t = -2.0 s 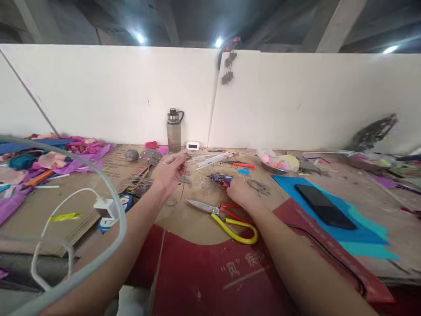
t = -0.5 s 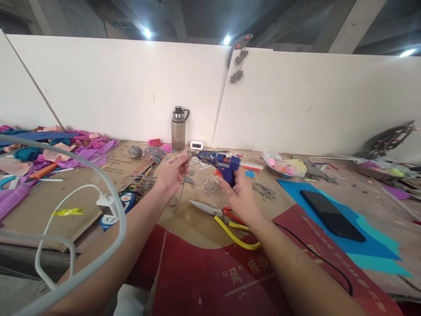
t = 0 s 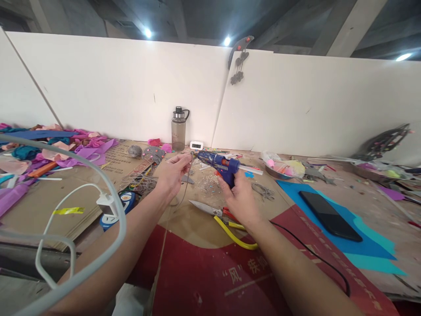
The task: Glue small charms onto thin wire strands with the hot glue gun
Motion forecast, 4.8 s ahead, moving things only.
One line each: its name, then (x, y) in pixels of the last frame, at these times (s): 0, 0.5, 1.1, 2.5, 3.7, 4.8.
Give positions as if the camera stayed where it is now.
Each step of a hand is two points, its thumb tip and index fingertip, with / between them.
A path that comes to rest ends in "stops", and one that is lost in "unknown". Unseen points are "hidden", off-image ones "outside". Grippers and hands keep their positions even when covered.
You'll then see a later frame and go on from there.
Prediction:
thin wire strand with small charms: (191, 162) (191, 163) (190, 163) (206, 168) (209, 171) (205, 172)
left hand: (193, 156)/(191, 159) (193, 156)/(191, 160) (192, 155)/(190, 158) (208, 168)/(205, 167) (208, 176)/(210, 173) (207, 168)/(204, 169)
right hand: (220, 177)/(222, 169) (219, 178)/(220, 168) (218, 179)/(219, 168) (213, 169)/(209, 169) (213, 168)/(213, 172) (210, 173)/(209, 177)

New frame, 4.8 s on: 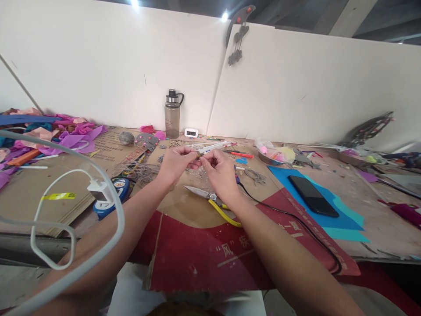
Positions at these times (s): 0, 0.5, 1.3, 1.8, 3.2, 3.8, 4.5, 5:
blue hot glue gun: hidden hidden hidden hidden hidden (224, 144) (212, 151) (210, 152)
thin wire strand with small charms: (199, 157) (202, 157) (204, 158) (204, 160) (185, 151) stops
left hand: (201, 153)/(198, 155) (203, 153)/(201, 156) (204, 156)/(204, 158) (206, 160)/(205, 161) (186, 143)/(182, 147) stops

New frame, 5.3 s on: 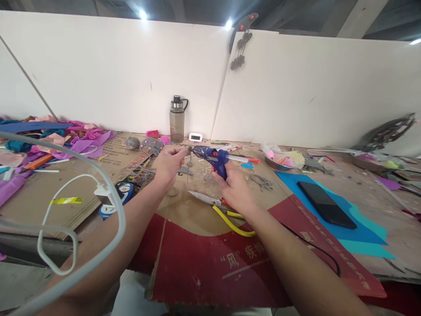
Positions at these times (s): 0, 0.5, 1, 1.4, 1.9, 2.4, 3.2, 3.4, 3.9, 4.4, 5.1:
thin wire strand with small charms: (190, 155) (190, 155) (190, 156) (190, 156) (187, 156) (193, 156) (206, 158) (206, 159) (206, 161) (208, 163) (205, 162)
left hand: (190, 151)/(185, 156) (189, 151)/(186, 155) (189, 151)/(186, 156) (189, 151)/(185, 156) (188, 150)/(184, 153) (194, 151)/(190, 154) (206, 157)/(201, 160) (205, 158)/(202, 161) (205, 161)/(203, 163) (207, 164)/(207, 165) (203, 162)/(202, 164)

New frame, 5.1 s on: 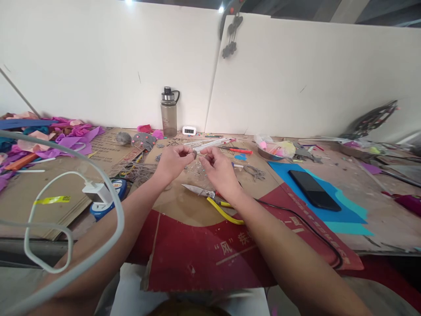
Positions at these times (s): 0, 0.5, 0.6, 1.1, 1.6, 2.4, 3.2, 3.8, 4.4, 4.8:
blue hot glue gun: hidden hidden hidden hidden hidden (223, 140) (208, 148) (206, 149) (225, 150) (220, 162)
thin wire strand with small charms: (197, 155) (201, 157) (202, 159) (192, 153) (174, 144) (176, 148) (180, 148) stops
left hand: (195, 155)/(194, 158) (200, 156)/(200, 158) (200, 160)/(201, 158) (193, 151)/(190, 155) (175, 136)/(172, 139) (180, 140)/(178, 146) (184, 143)/(181, 148) (183, 143)/(181, 148) (182, 144)/(175, 147) (185, 146)/(178, 149)
right hand: (202, 158)/(201, 154) (205, 158)/(207, 165) (205, 160)/(206, 166) (203, 161)/(201, 166) (211, 162)/(212, 172) (217, 157)/(217, 148) (209, 163)/(208, 154) (209, 164)/(208, 158) (224, 161)/(228, 158) (223, 164)/(231, 164)

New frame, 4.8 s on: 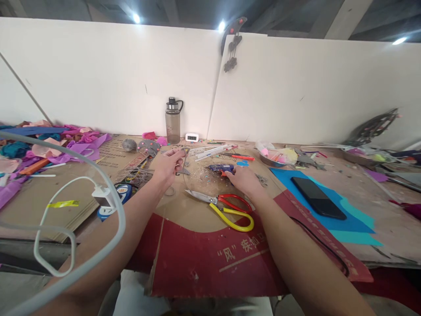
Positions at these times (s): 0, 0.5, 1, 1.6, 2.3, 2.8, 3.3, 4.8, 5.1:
thin wire strand with small charms: (186, 155) (199, 159) (203, 158) (204, 157) (205, 160) (206, 160) (204, 164) (208, 170) (202, 169)
left hand: (189, 153)/(183, 156) (198, 158)/(197, 158) (203, 157)/(198, 158) (204, 158)/(200, 159) (203, 158)/(201, 158) (206, 160)/(203, 161) (205, 164)/(203, 167) (208, 169)/(208, 171) (201, 171)/(201, 171)
right hand: (225, 170)/(234, 171) (200, 161)/(208, 155) (206, 160)/(205, 162) (208, 159)/(206, 162) (209, 160)/(208, 163) (210, 160)/(208, 159) (207, 164)/(205, 165) (210, 171)/(210, 172) (204, 169)/(202, 171)

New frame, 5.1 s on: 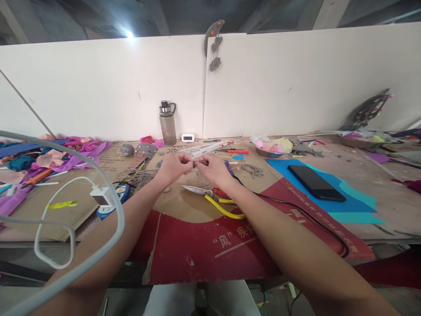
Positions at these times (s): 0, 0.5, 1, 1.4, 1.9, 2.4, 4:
thin wire strand with small charms: (194, 163) (198, 163) (199, 163) (197, 164) (177, 152) (178, 152) (185, 152)
left hand: (193, 165)/(193, 165) (197, 160)/(196, 163) (199, 164)/(198, 167) (195, 164)/(195, 165) (178, 148)/(176, 150) (180, 147)/(177, 149) (186, 148)/(185, 152)
right hand: (196, 163)/(195, 165) (201, 161)/(202, 164) (201, 163)/(202, 166) (201, 163)/(199, 164) (197, 171)/(196, 178) (217, 155)/(219, 161) (220, 168)/(223, 170)

